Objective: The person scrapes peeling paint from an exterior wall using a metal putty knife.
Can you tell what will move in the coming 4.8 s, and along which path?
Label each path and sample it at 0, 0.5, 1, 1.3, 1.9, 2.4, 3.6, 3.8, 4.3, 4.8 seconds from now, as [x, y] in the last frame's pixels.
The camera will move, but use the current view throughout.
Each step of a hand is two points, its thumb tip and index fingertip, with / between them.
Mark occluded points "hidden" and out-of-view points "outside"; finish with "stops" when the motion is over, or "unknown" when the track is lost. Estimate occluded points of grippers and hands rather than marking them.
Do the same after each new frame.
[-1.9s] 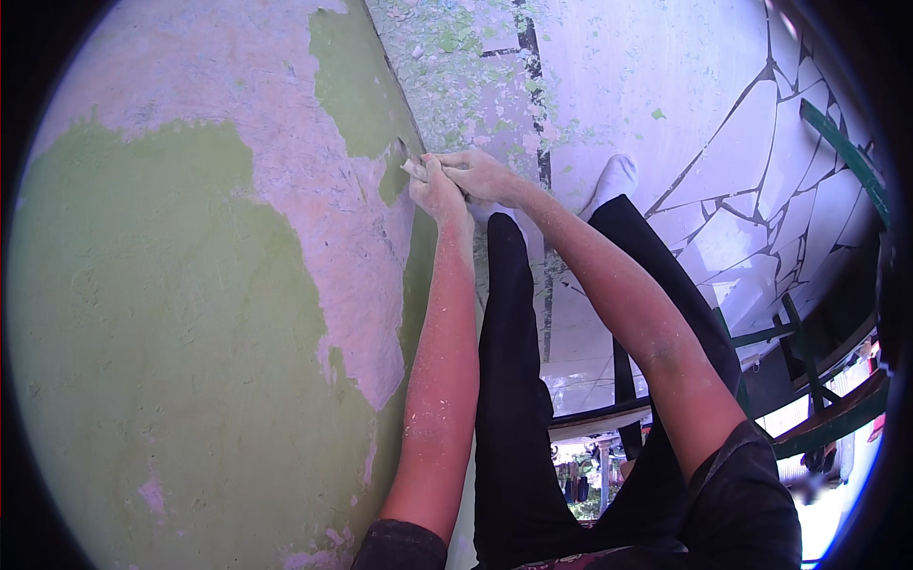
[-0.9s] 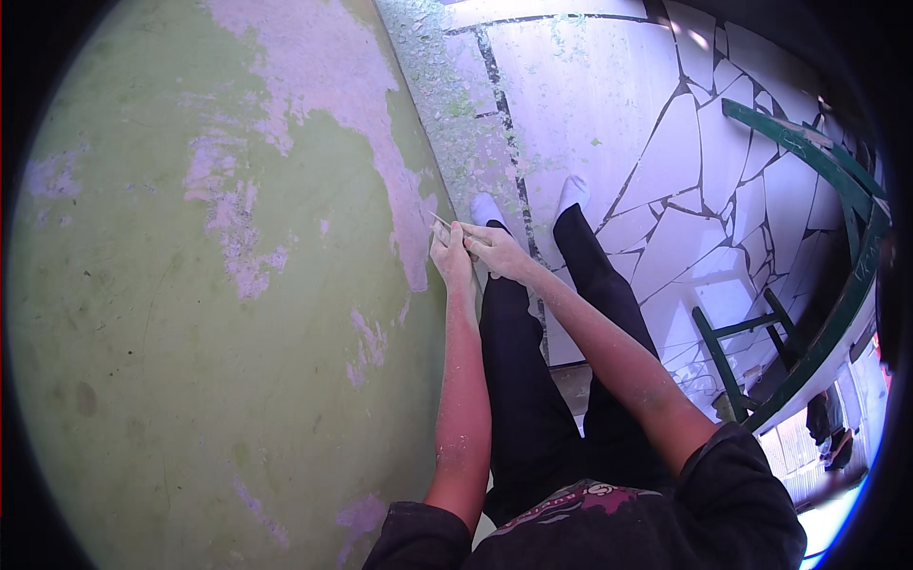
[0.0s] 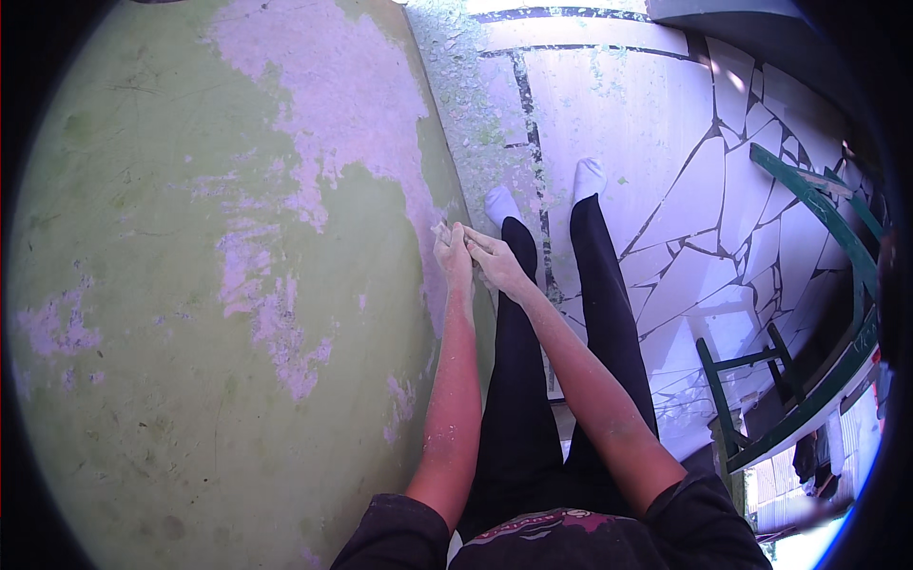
metal putty knife: [447, 232] [433, 198] [438, 195] [437, 191] [440, 185] [432, 180] [440, 179] [437, 183] [438, 178] [434, 166]
left hand: [455, 226]/[453, 225] [445, 197]/[432, 188] [450, 190]/[439, 182] [445, 185]/[435, 181] [450, 185]/[456, 184] [437, 188]/[454, 181] [454, 176]/[463, 180] [454, 176]/[461, 178] [455, 172]/[462, 173] [449, 165]/[456, 166]
right hand: [466, 245]/[461, 227] [457, 212]/[453, 201] [464, 205]/[457, 199] [461, 199]/[452, 196] [468, 190]/[458, 188] [457, 187]/[448, 183] [460, 183]/[449, 188] [461, 186]/[449, 188] [460, 181]/[450, 187] [453, 170]/[443, 176]

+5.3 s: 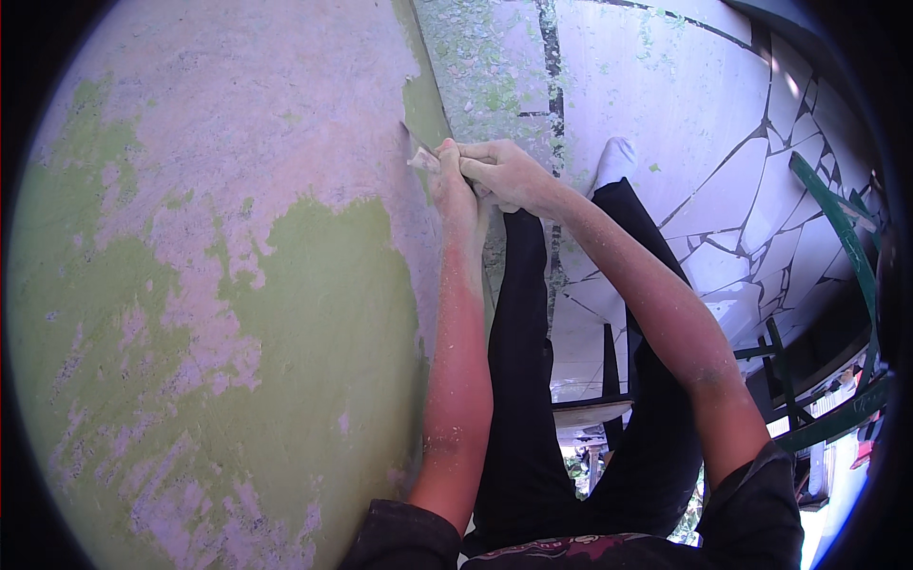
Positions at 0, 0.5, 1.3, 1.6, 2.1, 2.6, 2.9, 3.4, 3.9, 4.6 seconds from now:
metal putty knife: [425, 150] [429, 149] [428, 109] [419, 105] [428, 131] [426, 97] [423, 94] [425, 110] [441, 81] [429, 80]
left hand: [446, 143]/[458, 140] [447, 137]/[463, 134] [453, 104]/[469, 104] [443, 99]/[460, 99] [444, 115]/[459, 114] [450, 95]/[462, 95] [449, 90]/[462, 91] [443, 96]/[459, 97] [466, 75]/[480, 80] [458, 74]/[472, 79]
right hand: [461, 161]/[447, 165] [462, 153]/[447, 153] [468, 120]/[455, 128] [457, 115]/[445, 119] [461, 133]/[445, 137] [454, 107]/[444, 114] [459, 106]/[449, 116] [457, 112]/[444, 122] [471, 86]/[473, 103] [462, 91]/[464, 105]

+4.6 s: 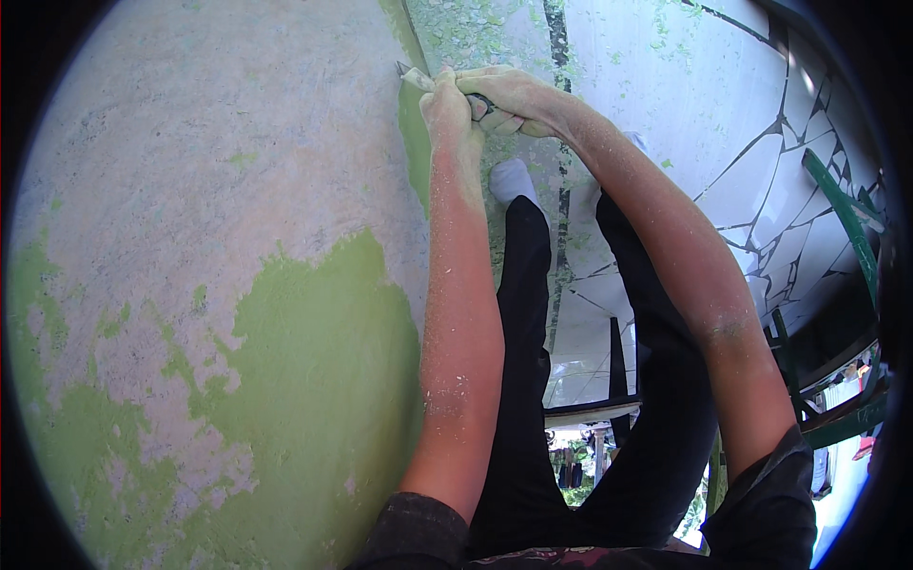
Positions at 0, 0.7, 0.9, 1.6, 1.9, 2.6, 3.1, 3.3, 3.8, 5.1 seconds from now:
metal putty knife: [419, 80] [421, 87] [417, 96] [418, 131] [430, 132] [427, 152] [424, 116] [430, 106] [426, 125] [431, 116]
left hand: [452, 71]/[468, 76] [452, 77]/[468, 80] [448, 86]/[464, 89] [442, 118]/[459, 122] [455, 112]/[474, 116] [456, 132]/[470, 133] [450, 104]/[466, 106] [456, 101]/[472, 105] [453, 109]/[467, 109] [459, 101]/[471, 104]
right hand: [458, 92]/[461, 108] [461, 98]/[456, 113] [459, 108]/[452, 122] [459, 141]/[445, 157] [469, 136]/[459, 154] [472, 158]/[461, 177] [458, 123]/[452, 140] [468, 125]/[460, 141] [467, 130]/[455, 146] [473, 120]/[467, 134]

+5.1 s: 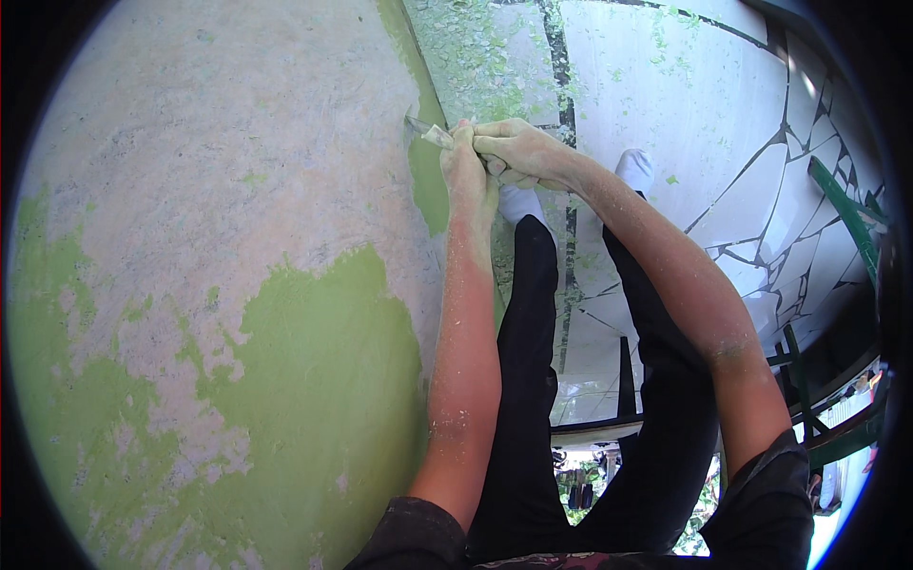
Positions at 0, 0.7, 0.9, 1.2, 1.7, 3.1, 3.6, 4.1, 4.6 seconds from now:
metal putty knife: [435, 134] [437, 170] [428, 137] [427, 140] [430, 171] [427, 144] [426, 128] [433, 178] [420, 171]
left hand: [462, 119]/[474, 121] [459, 156]/[471, 160] [456, 133]/[468, 138] [448, 136]/[465, 139] [452, 149]/[464, 155] [446, 127]/[462, 128] [455, 114]/[472, 116] [462, 157]/[472, 157] [446, 158]/[463, 162]
right hand: [476, 137]/[470, 152] [474, 181]/[461, 193] [469, 157]/[457, 164] [464, 161]/[454, 168] [467, 180]/[454, 184] [466, 155]/[453, 163] [466, 135]/[458, 142] [481, 187]/[464, 191] [459, 184]/[450, 195]

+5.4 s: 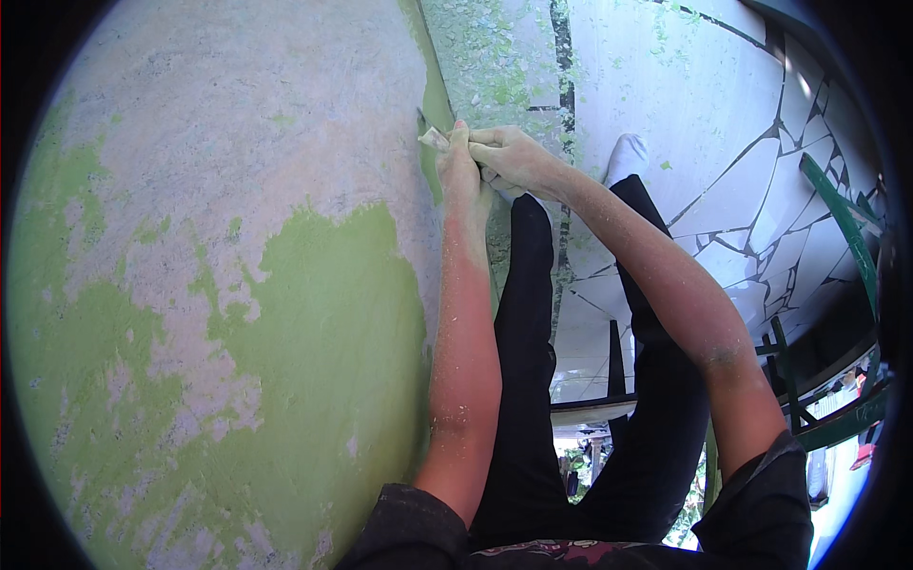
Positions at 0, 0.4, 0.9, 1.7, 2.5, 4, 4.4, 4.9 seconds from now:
metal putty knife: [434, 134] [439, 151] [443, 140] [439, 140] [444, 160] [444, 119] [437, 124] [440, 112]
left hand: [464, 131]/[474, 133] [460, 139]/[471, 139] [466, 134]/[478, 136] [465, 129]/[476, 132] [471, 145]/[479, 148] [472, 113]/[478, 117] [464, 114]/[473, 117] [469, 106]/[478, 110]
right hand: [472, 150]/[460, 164] [471, 160]/[460, 173] [481, 158]/[473, 171] [474, 148]/[462, 155] [486, 171]/[473, 185] [476, 140]/[460, 146] [474, 136]/[461, 147] [475, 125]/[466, 136]

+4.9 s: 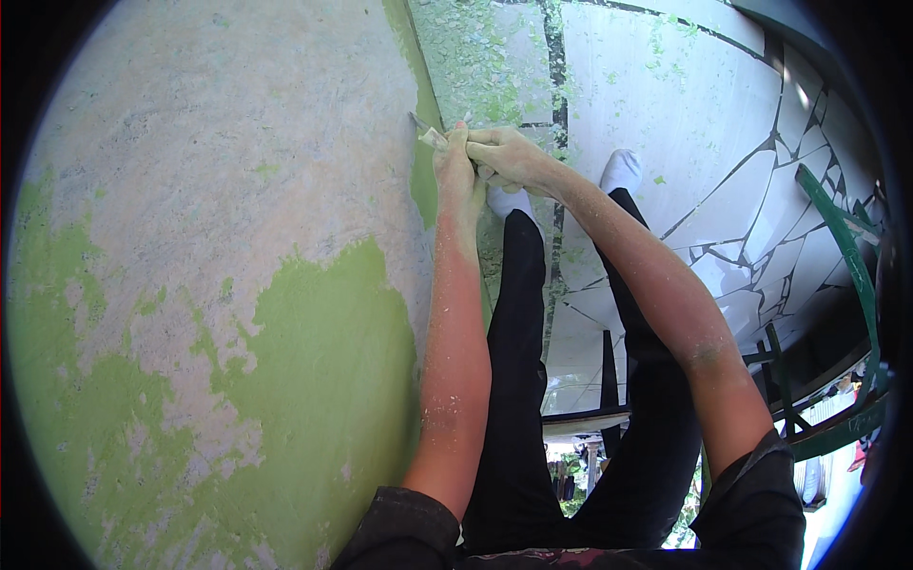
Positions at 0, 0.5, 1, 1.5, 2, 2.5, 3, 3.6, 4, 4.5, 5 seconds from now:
metal putty knife: [432, 135] [431, 132] [429, 129] [422, 93] [504, 219] [490, 311] [465, 335] [480, 322] [451, 287] [452, 260] [451, 274]
left hand: [461, 128]/[470, 132] [461, 121]/[470, 124] [451, 119]/[461, 122] [457, 90]/[466, 94] [520, 201]/[531, 219] [500, 286]/[520, 299] [476, 314]/[486, 327] [492, 316]/[472, 295] [466, 290]/[449, 272] [460, 261]/[450, 242] [466, 266]/[446, 248]
right hand: [467, 149]/[458, 160] [466, 145]/[457, 156] [458, 141]/[451, 150] [461, 110]/[457, 122] [531, 237]/[516, 241] [534, 352]/[521, 315] [503, 382]/[496, 345] [513, 362]/[502, 332] [479, 315]/[468, 288] [471, 285]/[457, 267] [485, 297]/[466, 276]

